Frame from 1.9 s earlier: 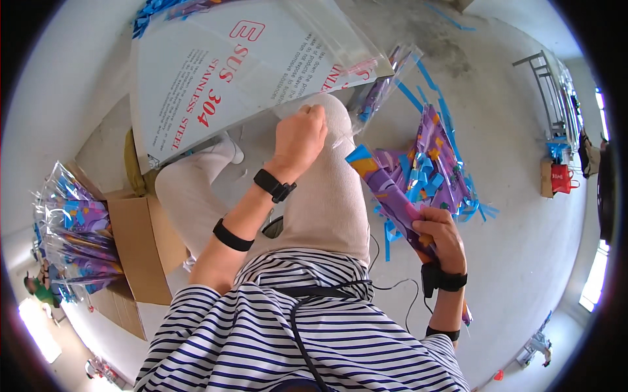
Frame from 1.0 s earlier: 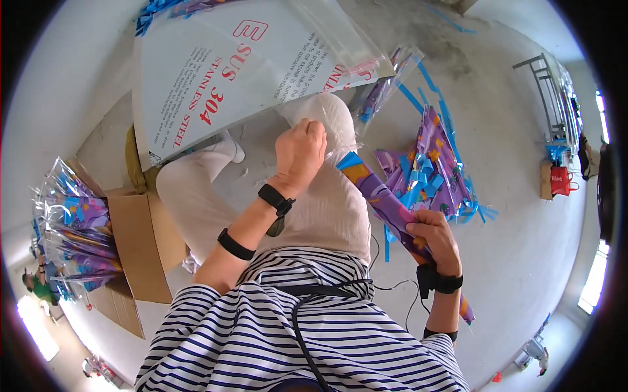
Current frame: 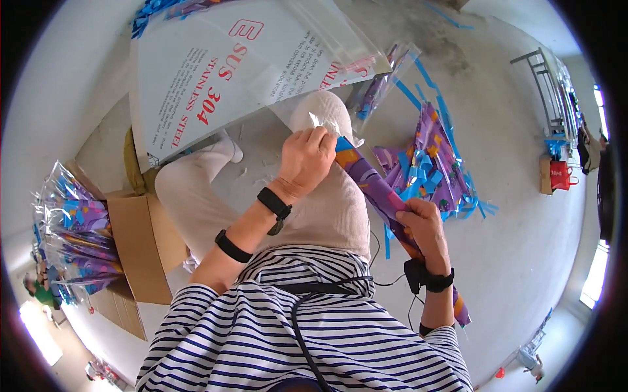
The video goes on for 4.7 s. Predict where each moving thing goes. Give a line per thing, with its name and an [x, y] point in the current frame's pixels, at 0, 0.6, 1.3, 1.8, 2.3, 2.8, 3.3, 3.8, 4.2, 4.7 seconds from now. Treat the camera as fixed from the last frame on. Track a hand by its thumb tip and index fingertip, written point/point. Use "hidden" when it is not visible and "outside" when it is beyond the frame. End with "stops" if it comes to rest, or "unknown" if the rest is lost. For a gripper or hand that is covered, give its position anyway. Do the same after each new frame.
folded purple patterned kite: [389, 204] [378, 197] [353, 180] [356, 176] [350, 177] [350, 177] [338, 177] [336, 181] [339, 188] [349, 190]
clear plastic sleeve: [306, 103] [303, 98] [278, 85] [297, 94] [292, 98] [294, 98] [285, 100] [271, 104] [273, 116] [289, 114]
left hand: [330, 142]/[327, 143] [340, 154]/[338, 155] [310, 123]/[331, 124] [311, 143]/[316, 144] [313, 153]/[315, 157] [309, 160]/[308, 162] [304, 165]/[304, 166] [303, 171]/[308, 162] [304, 133]/[321, 132] [316, 141]/[329, 142]
right hand: [399, 216]/[399, 217] [391, 209]/[390, 210] [363, 188]/[361, 189] [366, 181]/[361, 179] [362, 180]/[357, 176] [359, 178]/[353, 176] [345, 176]/[341, 176] [343, 180]/[339, 181] [351, 195]/[349, 197] [358, 195]/[355, 194]

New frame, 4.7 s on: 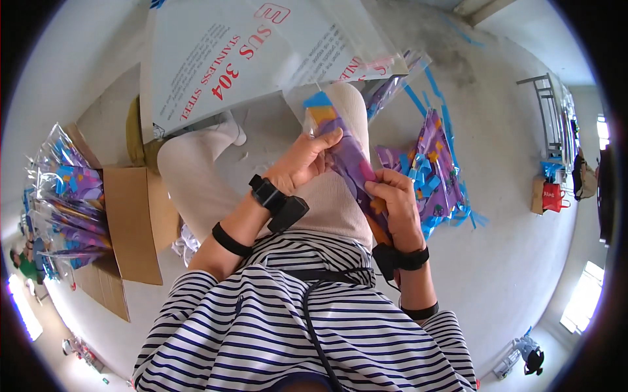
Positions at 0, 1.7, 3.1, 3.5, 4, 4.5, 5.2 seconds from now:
folded purple patterned kite: [361, 178] [344, 169] [277, 94] [242, 97] [218, 61] [195, 38] [196, 47]
clear plastic sleeve: [310, 98] [296, 101] [261, 81] [234, 93] [215, 61] [196, 40] [199, 50]
left hand: [335, 127]/[346, 131] [318, 138]/[326, 137] [289, 94]/[300, 94] [247, 89]/[262, 86] [239, 68]/[247, 65] [230, 91]/[224, 87] [242, 109]/[244, 96]
right hand: [370, 184]/[367, 183] [351, 168]/[360, 156] [363, 182]/[357, 195] [331, 156]/[329, 169] [302, 127]/[299, 134] [255, 89]/[255, 95] [266, 92]/[269, 91]

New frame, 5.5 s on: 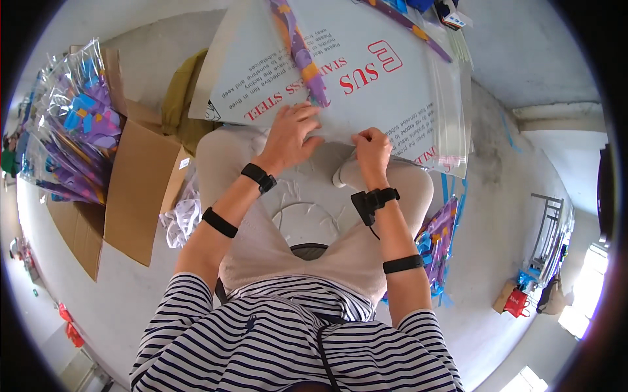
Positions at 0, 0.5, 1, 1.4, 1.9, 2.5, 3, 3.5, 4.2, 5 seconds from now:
left hand: [315, 138]/[317, 128] [320, 133]/[316, 127] [326, 118]/[326, 116] [324, 111]/[322, 111] [322, 105]/[323, 104] [325, 114]/[324, 108] [313, 132]/[309, 125] [303, 146]/[296, 142] [301, 141]/[304, 138] [309, 136]/[305, 121]
right hand: [355, 138]/[358, 138] [348, 131]/[351, 128] [346, 121]/[349, 120] [346, 123]/[346, 120] [340, 121]/[334, 119] [348, 153]/[347, 152] [340, 121]/[325, 110] [340, 120]/[324, 110] [343, 125]/[332, 110] [333, 113]/[333, 110]

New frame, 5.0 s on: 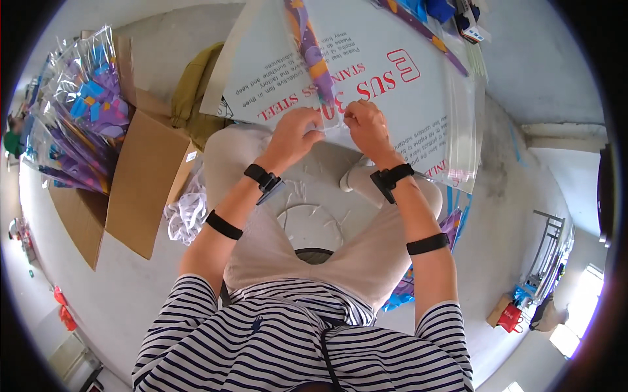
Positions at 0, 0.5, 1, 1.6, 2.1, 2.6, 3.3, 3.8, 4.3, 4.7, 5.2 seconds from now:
folded purple patterned kite: [309, 46] [311, 48] [307, 41] [306, 38] [310, 51] [298, 62] [65, 202] hidden hidden hidden hidden
clear plastic sleeve: [310, 50] [311, 52] [307, 45] [306, 42] [310, 55] [300, 65] [65, 202] hidden hidden hidden hidden
purple kite in clear sleeve: [421, 27] [421, 27] [421, 27] [421, 27] [421, 27] [421, 27] [421, 27] [421, 27] [421, 27] [474, 15] outside
left hand: [322, 141]/[320, 126] [336, 179]/[351, 143] [334, 187]/[351, 143] [308, 135]/[301, 125] [334, 172]/[331, 174] [299, 78]/[297, 63] [90, 193]/[89, 192] [78, 174]/[63, 170] [306, 101]/[308, 88] [392, 109]/[390, 106] [368, 95]/[369, 102]
right hand: [349, 119]/[349, 117] [346, 115]/[346, 113] [387, 91]/[389, 92] [352, 153]/[351, 155] [353, 167]/[350, 166] [404, 249]/[405, 246] [379, 227]/[377, 226] [455, 150]/[460, 140] [469, 91]/[469, 91] [467, 88]/[468, 87] [468, 78]/[466, 75]

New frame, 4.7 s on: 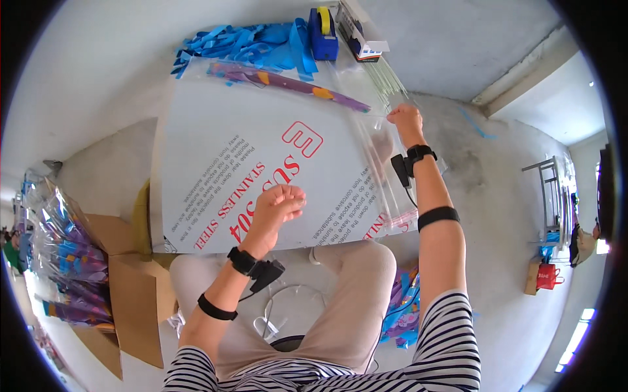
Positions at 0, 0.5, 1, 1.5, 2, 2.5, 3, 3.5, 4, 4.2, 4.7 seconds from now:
purple kite in clear sleeve: [291, 84] [271, 83] [231, 167] [229, 150] [235, 154] [235, 153] [232, 155] [232, 154] [231, 153] [231, 154] [234, 159]
left hand: [299, 202]/[297, 199] [272, 199]/[279, 202] [262, 205]/[266, 204] [290, 229]/[280, 223] [274, 227]/[269, 225] [272, 228]/[266, 226] [268, 236]/[267, 231] [283, 225]/[276, 220] [281, 220]/[276, 214] [279, 222]/[280, 216] [281, 236]/[283, 235]
right hand: [387, 118]/[389, 117] [377, 114]/[373, 113] [315, 264]/[313, 262] [277, 191]/[276, 189] [272, 197]/[271, 196] [270, 198]/[270, 198] [268, 200]/[268, 200] stops

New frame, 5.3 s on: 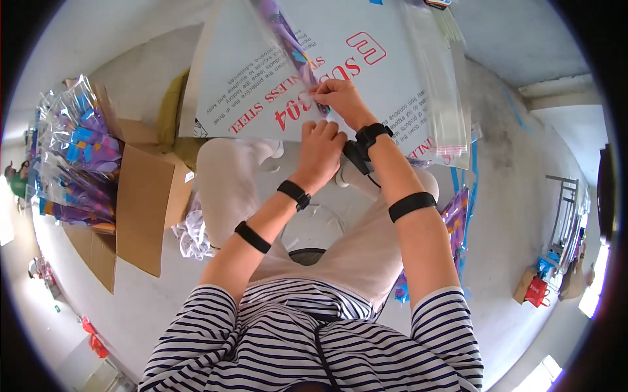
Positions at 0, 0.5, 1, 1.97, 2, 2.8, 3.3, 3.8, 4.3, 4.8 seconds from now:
purple kite in clear sleeve: [293, 49] [293, 47] [299, 45] [304, 53] [304, 53] [305, 58] stops
left hand: [336, 145]/[342, 142] [309, 133]/[305, 127] [305, 153]/[307, 147] [300, 164]/[296, 152] [297, 162]/[295, 154] [307, 139]/[308, 147] [312, 143]/[312, 147] [313, 143]/[315, 146] [310, 144]/[313, 146] [305, 145]/[314, 146]
right hand: [315, 98]/[316, 99] [315, 98]/[316, 99] [307, 82]/[306, 81] [350, 147]/[347, 150] [347, 148]/[344, 151] [343, 144]/[345, 143] [344, 143]/[346, 143] [343, 146]/[345, 145] [341, 150]/[337, 152] [335, 152]/[332, 157]

